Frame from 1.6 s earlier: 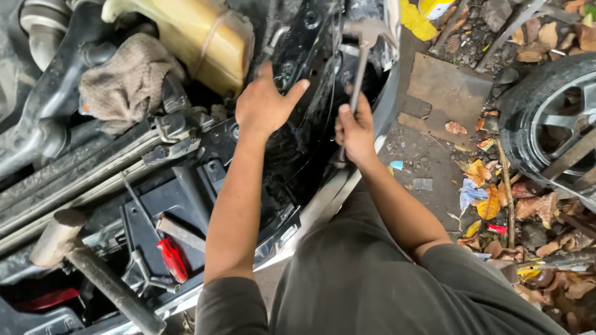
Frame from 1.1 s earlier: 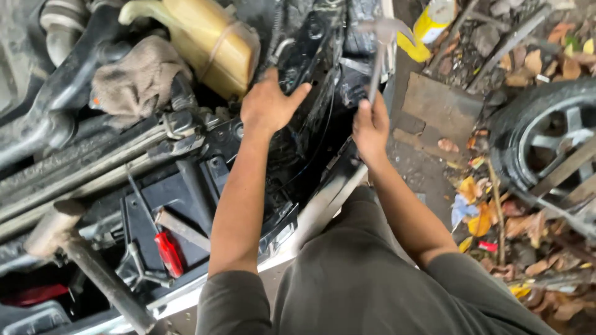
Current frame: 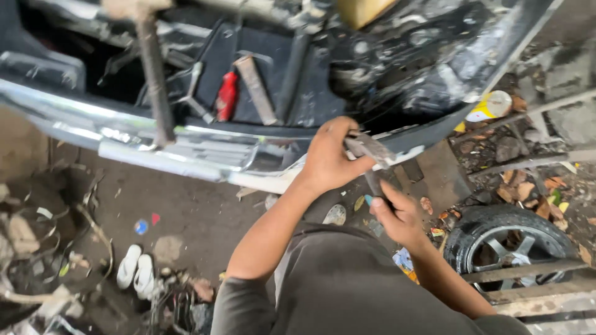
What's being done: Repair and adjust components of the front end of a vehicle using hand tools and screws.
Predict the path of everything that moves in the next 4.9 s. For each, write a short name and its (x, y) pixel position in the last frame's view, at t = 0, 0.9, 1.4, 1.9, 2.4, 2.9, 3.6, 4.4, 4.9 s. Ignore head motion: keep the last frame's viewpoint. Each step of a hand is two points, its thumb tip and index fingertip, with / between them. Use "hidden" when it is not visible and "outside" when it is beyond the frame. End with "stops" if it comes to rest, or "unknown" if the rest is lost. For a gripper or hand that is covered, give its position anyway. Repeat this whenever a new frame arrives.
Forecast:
claw hammer: (372, 175) (289, 173) (308, 158) (321, 166) (329, 159) (241, 131) (49, 191) (148, 222) (131, 256)
heavy metal mallet: (152, 61) (152, 61) (152, 61) (152, 61) (152, 61) (152, 61) (157, 65) (219, 244) (210, 223)
left hand: (368, 158)/(355, 130) (259, 162)/(258, 111) (11, 332)/(189, 273) (241, 314)/(234, 301) (275, 228)/(274, 207) (205, 162)/(209, 131) (59, 189)/(65, 196) (151, 219)/(154, 222) (129, 251)/(132, 253)
right hand: (375, 201)/(376, 178) (281, 196)/(295, 175) (293, 188)/(310, 165) (304, 195)/(319, 173) (317, 192)/(332, 167) (239, 169)/(247, 127) (122, 46)/(141, 31) (215, 240)/(222, 229) (209, 234)/(215, 234)

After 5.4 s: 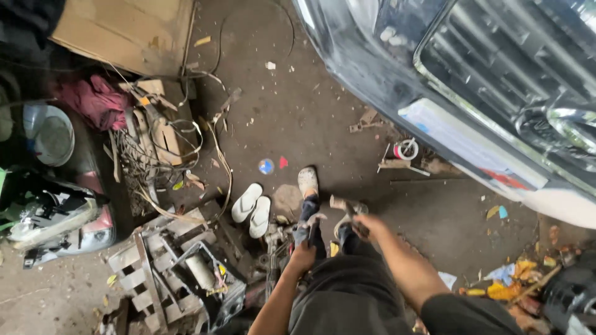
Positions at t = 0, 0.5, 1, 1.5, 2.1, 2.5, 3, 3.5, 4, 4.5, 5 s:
claw hammer: (305, 237) (296, 235) (312, 231) (389, 194) (488, 168) (523, 140) outside outside outside outside outside
heavy metal mallet: (353, 217) (361, 115) (337, 112) stops
left hand: (314, 245)/(308, 240) (302, 249)/(298, 246) (316, 242)/(309, 239) (397, 220)/(373, 197) (488, 194)/(479, 168) (528, 156)/(513, 158) outside outside outside outside outside
right hand: (353, 216)/(355, 221) (363, 125)/(361, 131) (350, 223)/(352, 229) (383, 201)/(378, 206) (480, 185)/(472, 177) (510, 171)/(510, 154) outside/(590, 185) outside outside outside outside

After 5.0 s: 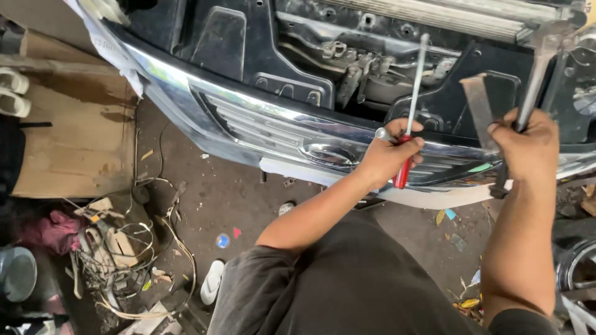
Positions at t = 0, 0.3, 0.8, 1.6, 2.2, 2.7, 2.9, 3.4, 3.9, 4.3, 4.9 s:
claw hammer: (532, 93) (461, 158) (473, 249) (421, 265) (322, 176) (302, 163) stops
red-handled screwdriver: (407, 138) (408, 156) (424, 224) (386, 257) (318, 267) (325, 243) (345, 246) (337, 250) (343, 266) (322, 250) (317, 230)
Y-shaped socket wrench: (386, 138) (380, 172) (384, 228) (370, 252) (306, 266) (327, 239) (345, 237) (349, 242) (359, 246) (371, 245) (381, 258)
flat rusty metal chisel: (481, 114) (400, 167) (403, 229) (375, 268) (316, 273) (320, 251) (340, 254) (333, 256) (331, 265) (314, 241) (313, 217)
left hand: (422, 143)/(419, 132) (419, 173)/(415, 161) (411, 242)/(412, 239) (392, 262)/(390, 264) (317, 257)/(320, 261) (319, 238)/(325, 242) (342, 243)/(345, 245) (335, 249)/(341, 242) (335, 258)/(344, 254) (318, 239)/(321, 243) (318, 223)/(321, 223)
right hand: (495, 131)/(504, 128) (422, 182)/(437, 186) (446, 261)/(442, 260) (418, 273)/(417, 275) (326, 187)/(330, 186) (338, 229)/(326, 235) (347, 235)/(342, 238) (349, 239)/(348, 235) (356, 239)/(355, 236) (369, 234)/(375, 239) (378, 252)/(380, 258)

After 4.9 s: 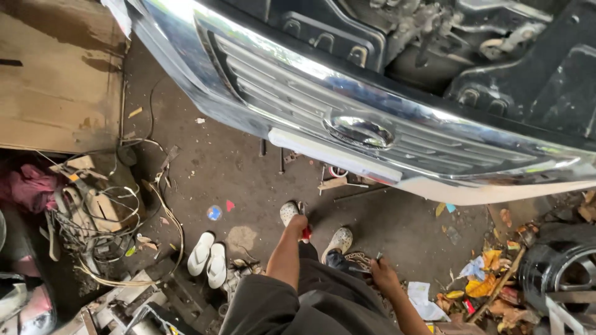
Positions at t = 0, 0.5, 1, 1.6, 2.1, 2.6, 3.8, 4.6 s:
red-handled screwdriver: (305, 228) (302, 232) (306, 227) (302, 227) (304, 215) (321, 171) hidden hidden
Y-shaped socket wrench: (372, 265) (370, 283) (350, 254) (348, 270) (351, 266) (380, 243) outside outside
flat rusty metal chisel: (302, 212) (300, 215) (302, 200) hidden hidden hidden hidden hidden
left hand: (307, 220)/(311, 221) (305, 220)/(305, 221) (309, 216)/(311, 219) (305, 215)/(307, 218) (306, 221)/(305, 220) (314, 222)/(304, 210) outside outside
right hand: (371, 259)/(372, 265) (370, 279)/(374, 279) (348, 248)/(348, 254) (348, 263)/(347, 265) (352, 265)/(350, 270) (380, 246)/(380, 238) outside outside

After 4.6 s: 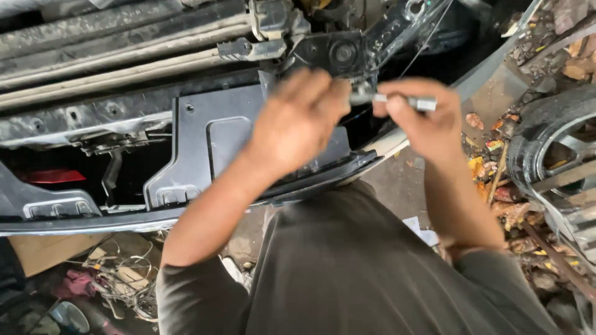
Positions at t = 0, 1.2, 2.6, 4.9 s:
Y-shaped socket wrench: (389, 99) (326, 45) hidden hidden
left hand: (342, 110)/(341, 86) (312, 31)/(326, 23) unknown
right hand: (390, 101)/(383, 90) (327, 65)/(349, 56) unknown

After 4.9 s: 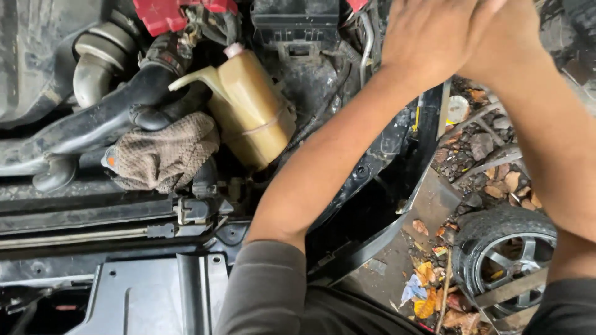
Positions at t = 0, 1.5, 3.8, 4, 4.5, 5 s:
Y-shaped socket wrench: hidden (432, 32) hidden hidden (437, 190) (391, 236)
left hand: (498, 2)/(470, 2) (418, 8)/(416, 16) outside (424, 60)/(404, 26) (317, 235)/(304, 216) (307, 234)/(297, 211)
right hand: (441, 33)/(456, 23) (447, 33)/(448, 28) (444, 17)/(451, 19) (445, 4)/(452, 0) (434, 197)/(421, 183) (390, 243)/(380, 232)

